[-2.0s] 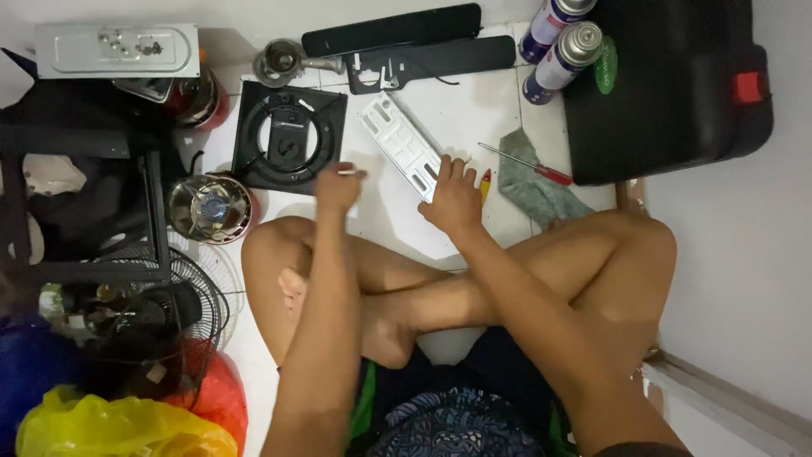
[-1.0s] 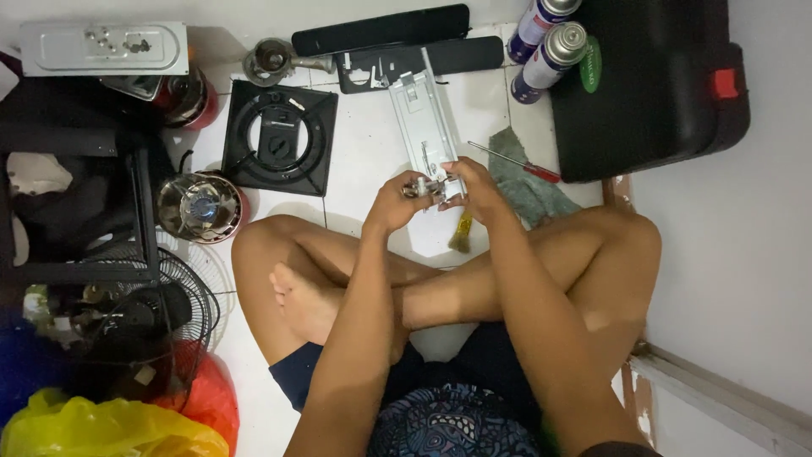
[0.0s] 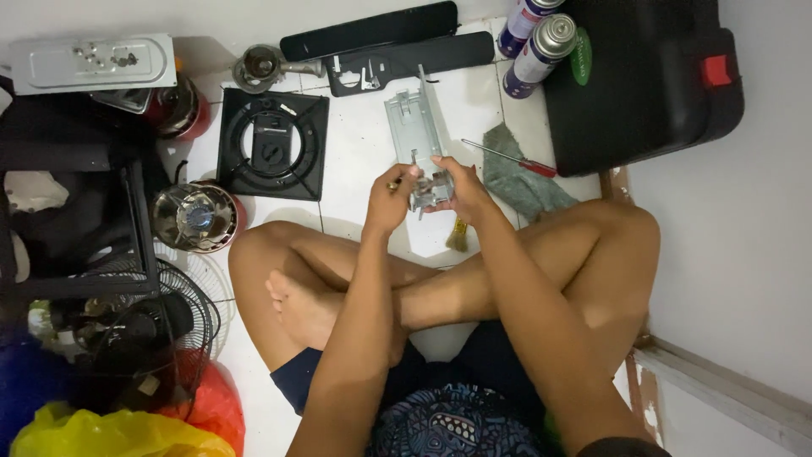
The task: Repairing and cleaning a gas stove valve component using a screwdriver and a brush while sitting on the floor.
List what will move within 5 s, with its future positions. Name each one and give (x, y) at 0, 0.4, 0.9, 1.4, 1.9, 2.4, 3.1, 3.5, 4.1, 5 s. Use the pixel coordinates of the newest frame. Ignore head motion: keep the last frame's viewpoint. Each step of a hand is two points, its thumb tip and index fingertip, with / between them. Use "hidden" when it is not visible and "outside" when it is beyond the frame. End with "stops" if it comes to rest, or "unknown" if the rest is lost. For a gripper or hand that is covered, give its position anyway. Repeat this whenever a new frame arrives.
silver sheet-metal bracket plate: (417, 143) (418, 143) (410, 147) (415, 163) (418, 161) (423, 125) (418, 123) stops
metal gas valve with brass stem: (426, 190) (385, 176) (361, 183) (368, 192) (346, 182) (342, 181) (351, 183) (355, 183) (361, 181) (371, 190)
red-handled screwdriver: (510, 159) (510, 159) (510, 159) (510, 159) (510, 159) (510, 159) (510, 159) (510, 159) (492, 149) (511, 177)
left hand: (413, 169)/(421, 172) (365, 150)/(382, 162) (343, 152)/(356, 164) (358, 165)/(366, 174) (330, 159)/(339, 163) (324, 162)/(332, 164) (332, 160)/(341, 165) (336, 160)/(345, 165) (341, 161)/(347, 161) (349, 177)/(365, 158)
right hand: (429, 153)/(426, 166) (440, 158)/(434, 166) (441, 168)/(441, 165) (446, 196)/(441, 188) (404, 211)/(414, 193) (384, 158)/(393, 157) (381, 154)/(381, 171) (381, 156)/(378, 169) (499, 145)/(503, 150) (532, 185)/(537, 185)

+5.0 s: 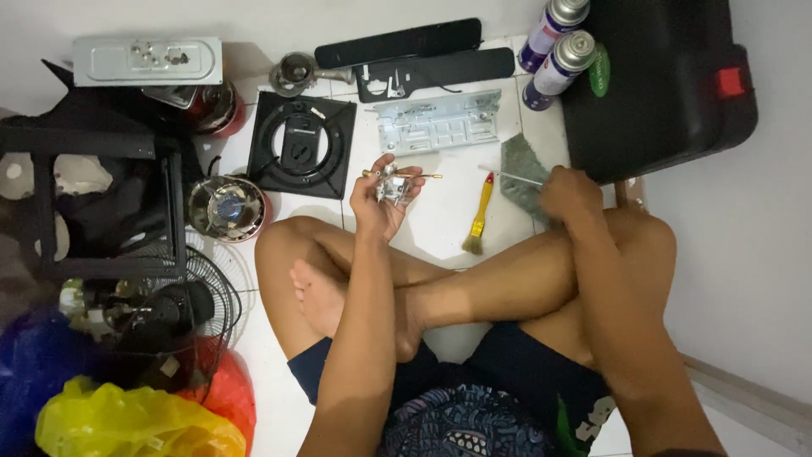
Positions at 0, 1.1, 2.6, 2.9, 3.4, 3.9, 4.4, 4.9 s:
metal gas valve with brass stem: (393, 187) (436, 196) (415, 169) (403, 160) (411, 158) stops
red-handled screwdriver: (529, 182) (470, 210) (471, 213) (459, 238) (460, 230) stops
left hand: (373, 172)/(390, 155) (436, 177)/(440, 185) (392, 157)/(415, 170) (384, 157)/(406, 162) (399, 159)/(413, 158) (405, 161)/(415, 159) (404, 160)/(412, 159) (413, 164)/(414, 158)
right hand: (550, 191)/(555, 191) (454, 209)/(450, 196) (471, 214)/(467, 214) (471, 253)/(462, 245) (471, 244)/(462, 239) (469, 243)/(460, 241) (471, 242)/(460, 244) (476, 234)/(462, 252)

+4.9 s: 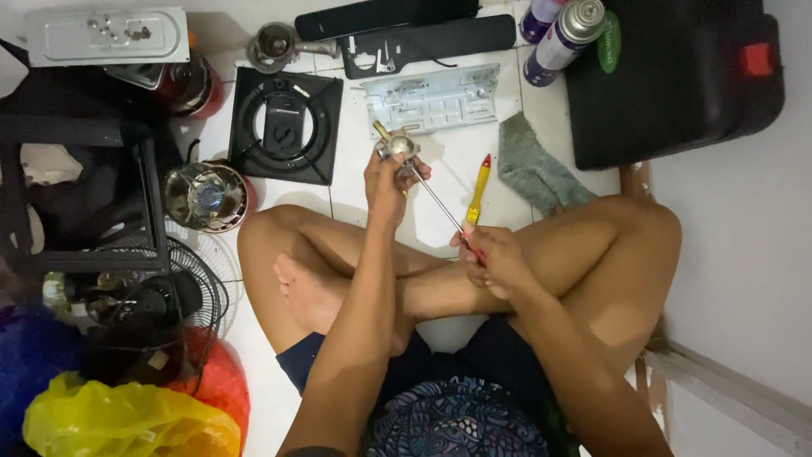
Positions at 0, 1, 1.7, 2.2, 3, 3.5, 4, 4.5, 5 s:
left hand: (400, 152)/(402, 145) (406, 160)/(409, 152) (396, 153)/(396, 143) (393, 154)/(392, 143) (386, 152)/(396, 156) (382, 148)/(392, 153) (385, 150)/(394, 155) (387, 149)/(395, 151) (395, 153)/(398, 142)
right hand: (470, 225)/(455, 244) (453, 245)/(467, 252) (471, 229)/(475, 237) (472, 230)/(478, 241) (453, 225)/(460, 243) (457, 244)/(456, 246) (453, 238)/(454, 242) (458, 237)/(454, 246) (465, 234)/(480, 236)

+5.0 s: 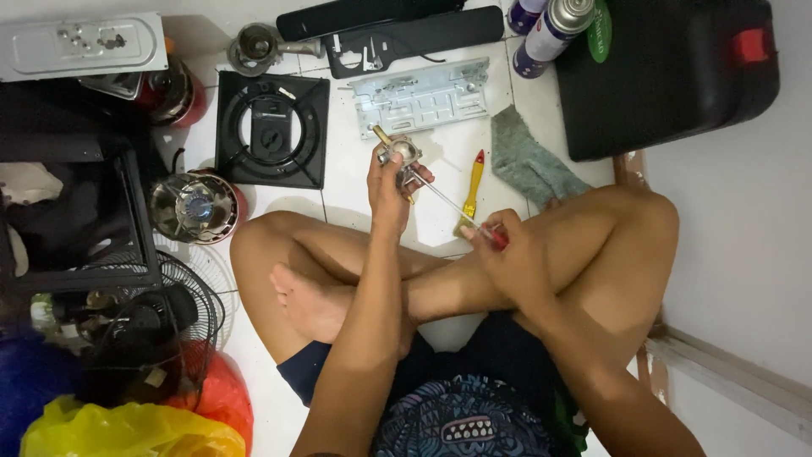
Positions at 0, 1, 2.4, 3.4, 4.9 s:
metal gas valve with brass stem: (400, 155) (395, 154) (397, 156) (404, 137) (410, 115)
red-handled screwdriver: (467, 217) (460, 219) (455, 217) (468, 198) (462, 156)
left hand: (396, 154)/(398, 142) (391, 152)/(391, 137) (392, 152)/(388, 134) (400, 129)/(398, 121) (412, 104)/(406, 97)
right hand: (471, 233)/(485, 233) (474, 228)/(475, 241) (464, 232)/(468, 238) (466, 213)/(476, 212) (462, 169)/(469, 170)

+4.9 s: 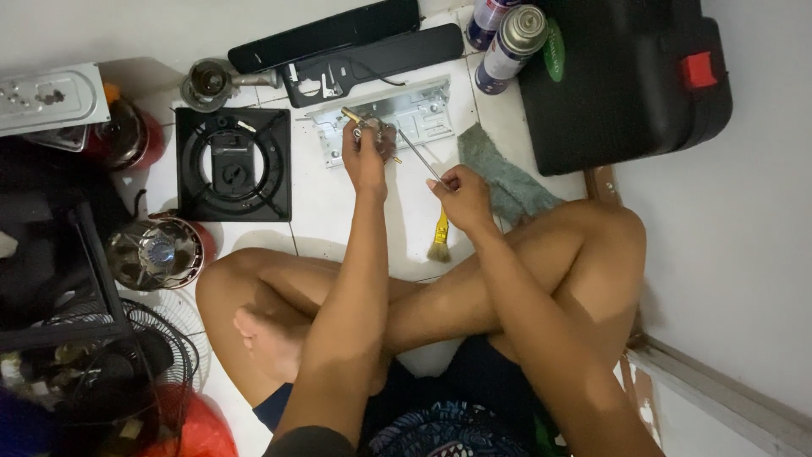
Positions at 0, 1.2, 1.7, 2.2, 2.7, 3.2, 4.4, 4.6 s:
metal gas valve with brass stem: (374, 135) (370, 123) (371, 120) (332, 130) (351, 158) stops
red-handled screwdriver: (433, 171) (437, 170) (437, 167) (434, 178) (402, 235) stops
left hand: (374, 123)/(368, 115) (362, 113)/(355, 112) (365, 110)/(355, 109) (308, 126)/(329, 131) (327, 153)/(351, 158) (328, 154)/(343, 162) stops
right hand: (433, 185)/(441, 185) (436, 183)/(445, 183) (439, 181)/(447, 180) (444, 195)/(446, 192) (414, 256)/(406, 255) (419, 252)/(409, 250) stops

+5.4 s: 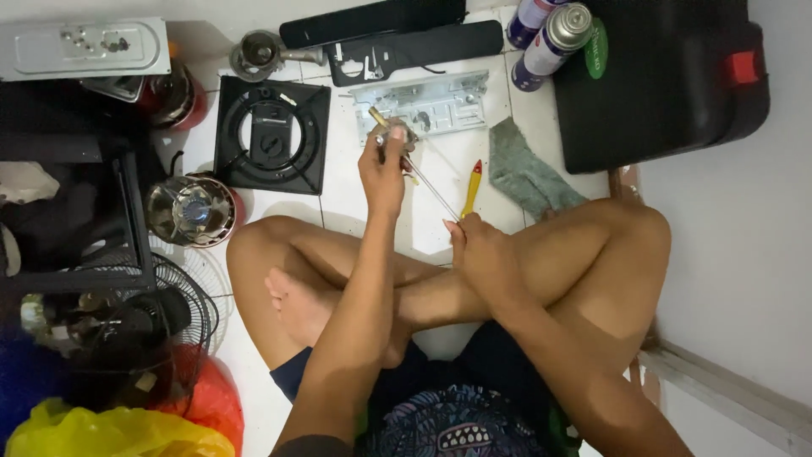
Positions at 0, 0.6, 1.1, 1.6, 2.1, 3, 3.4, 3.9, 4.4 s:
metal gas valve with brass stem: (395, 136) (398, 139) (398, 141) (398, 139) (398, 144) (392, 141) (385, 142) (408, 127) (412, 123)
red-handled screwdriver: (450, 212) (457, 206) (455, 208) (457, 210) (456, 214) (459, 211) (470, 205) stops
left hand: (391, 134)/(393, 127) (393, 136)/(392, 126) (392, 138)/(389, 124) (392, 140)/(391, 125) (390, 144)/(392, 126) (402, 164)/(389, 124) (408, 151)/(381, 124) (411, 137)/(399, 105) (418, 135)/(402, 105)
right hand: (448, 224)/(463, 235) (458, 215)/(472, 222) (463, 215)/(474, 229) (479, 218)/(473, 236) (473, 228)/(471, 235) (466, 231)/(476, 228) (474, 225)/(486, 225) (479, 231)/(485, 227) (480, 229)/(486, 225)

